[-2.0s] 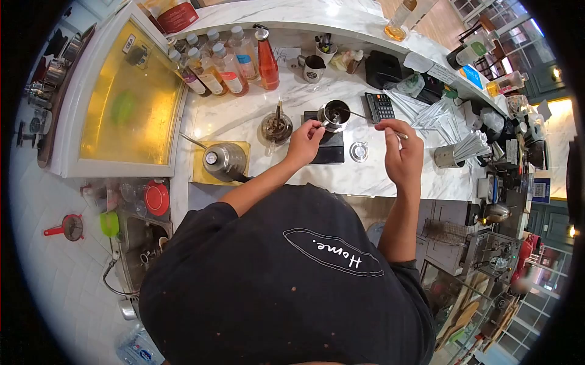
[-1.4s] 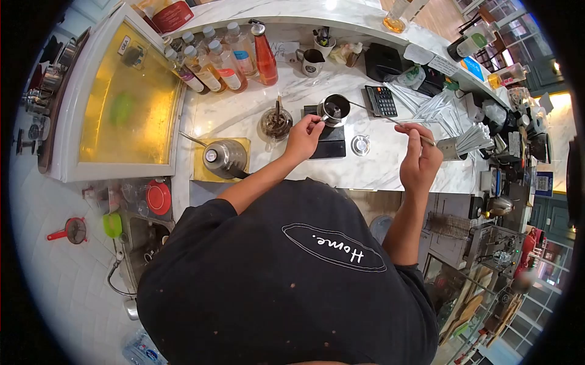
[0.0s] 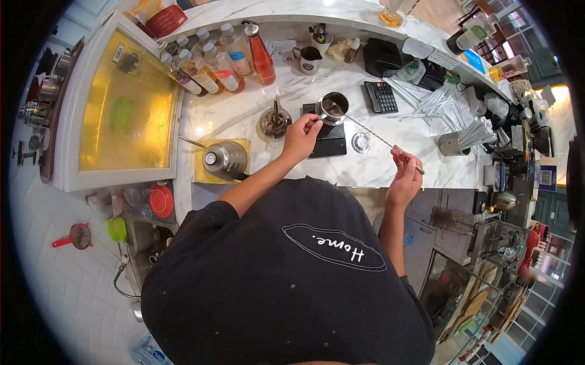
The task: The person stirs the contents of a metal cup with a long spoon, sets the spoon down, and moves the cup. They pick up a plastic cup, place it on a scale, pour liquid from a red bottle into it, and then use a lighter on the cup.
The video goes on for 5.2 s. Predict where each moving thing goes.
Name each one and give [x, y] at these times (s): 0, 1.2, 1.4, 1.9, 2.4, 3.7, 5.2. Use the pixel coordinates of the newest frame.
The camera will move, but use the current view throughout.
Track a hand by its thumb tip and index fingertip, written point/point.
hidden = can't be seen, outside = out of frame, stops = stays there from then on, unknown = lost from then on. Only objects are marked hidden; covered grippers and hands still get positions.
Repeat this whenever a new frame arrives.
long twisted metal bar spoon: [377, 137] [391, 127] [394, 115] [371, 69] [352, 65] [350, 66] [368, 133]
round metal filter press disc: [333, 108] [340, 95] [339, 86] [320, 47] [309, 51] stops
left hand: [321, 120]/[319, 117] [310, 136]/[308, 128] [312, 137]/[309, 130] [304, 133]/[303, 126] [300, 127]/[299, 122] [297, 124]/[295, 119] [322, 115]/[319, 116]
right hand: [413, 158]/[403, 150] [434, 157]/[424, 148] [438, 143]/[428, 134] [410, 84]/[399, 80] [387, 75]/[378, 72] [385, 74]/[375, 71] [386, 152]/[381, 145]

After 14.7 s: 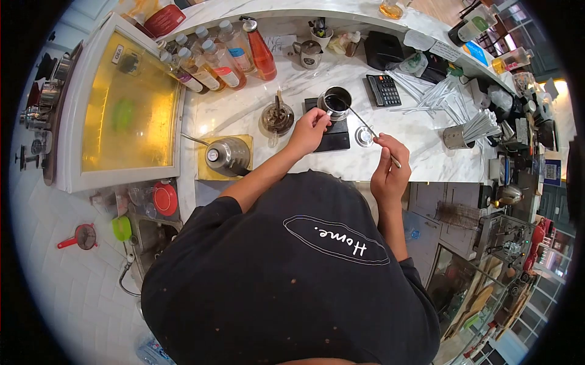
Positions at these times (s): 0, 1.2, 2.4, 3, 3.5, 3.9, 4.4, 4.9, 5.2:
long twisted metal bar spoon: [368, 127] [373, 127] [391, 128] [416, 123] [397, 90] [365, 63] [357, 60] [355, 59] [374, 62]
metal coffee filter cup with handle: [336, 102] [337, 98] [343, 92] [343, 101] [340, 100] [341, 99] [337, 94] stops
left hand: [328, 115]/[328, 118] [323, 107]/[324, 111] [326, 97]/[327, 101] [327, 110]/[327, 113] [325, 110]/[326, 114] [327, 114]/[329, 118] [324, 112]/[325, 116] stops
right hand: [382, 145]/[379, 139] [392, 148]/[387, 141] [420, 157]/[412, 145] [461, 157]/[448, 147] [437, 110]/[426, 105] [403, 76]/[392, 74] [389, 68]/[379, 67] [388, 67]/[378, 66] [418, 70]/[405, 69]

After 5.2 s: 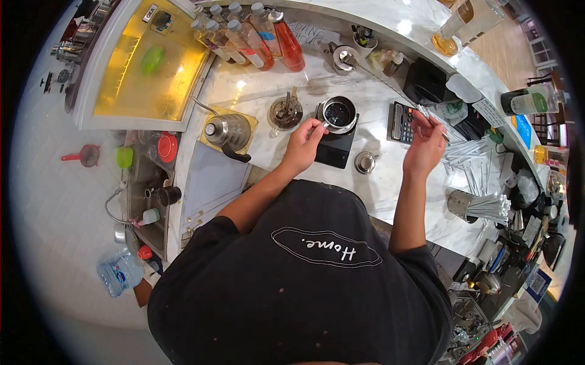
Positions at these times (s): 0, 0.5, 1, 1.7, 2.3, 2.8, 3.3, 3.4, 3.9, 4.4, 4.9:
long twisted metal bar spoon: [398, 94] [406, 139] [405, 138] [415, 91] [414, 82] [411, 88] [399, 78] [392, 73] [373, 67] [370, 64] [375, 67]
metal coffee filter cup with handle: [338, 114] [339, 112] [340, 108] [343, 57] [346, 49] stops
round metal filter press disc: [346, 57] [340, 109] [339, 109] [343, 59] [344, 53] [343, 55] hidden hidden hidden hidden hidden
left hand: [322, 125]/[324, 129] [322, 125]/[325, 129] [322, 120]/[325, 123] [327, 66]/[329, 71] [333, 54]/[335, 58] [333, 56]/[332, 59] [314, 93]/[312, 88] [309, 101]/[307, 95] [312, 116]/[311, 110] stops
right hand: [443, 123]/[430, 116] [459, 170]/[444, 160] [457, 164]/[441, 155] [460, 109]/[449, 105] [457, 104]/[443, 95] [451, 110]/[437, 101] [428, 91]/[417, 87] [422, 85]/[410, 82] [402, 75]/[391, 75] stops

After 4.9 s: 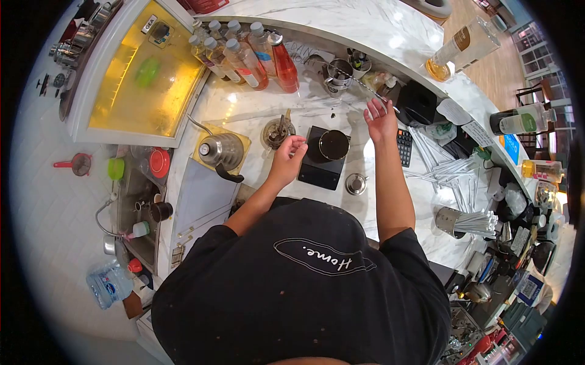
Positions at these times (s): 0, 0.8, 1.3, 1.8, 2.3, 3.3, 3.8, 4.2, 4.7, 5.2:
long twisted metal bar spoon: [367, 89] [405, 126] [395, 115] [380, 102] [385, 106] [385, 106] [385, 106] [385, 106] [385, 106] hidden
round metal lid: [356, 183] [356, 183] [356, 183] [356, 183] [356, 183] [347, 197] [343, 218] [364, 202] [381, 133] [337, 63]
left hand: [305, 144]/[304, 138] [330, 83]/[319, 77] [331, 73]/[326, 77] [331, 76]/[325, 79] [330, 80]/[321, 75] [303, 184]/[303, 174] [308, 197]/[308, 188] [301, 192]/[301, 183] [293, 178]/[292, 169] [290, 159]/[288, 152]
right hand: [391, 99]/[381, 96] [433, 148]/[425, 142] [423, 138]/[415, 133] [391, 105]/[385, 101] [369, 155]/[369, 151] [340, 209]/[350, 192] [341, 228]/[345, 212] [367, 204]/[363, 196] [382, 138]/[382, 127] [340, 69]/[341, 54]

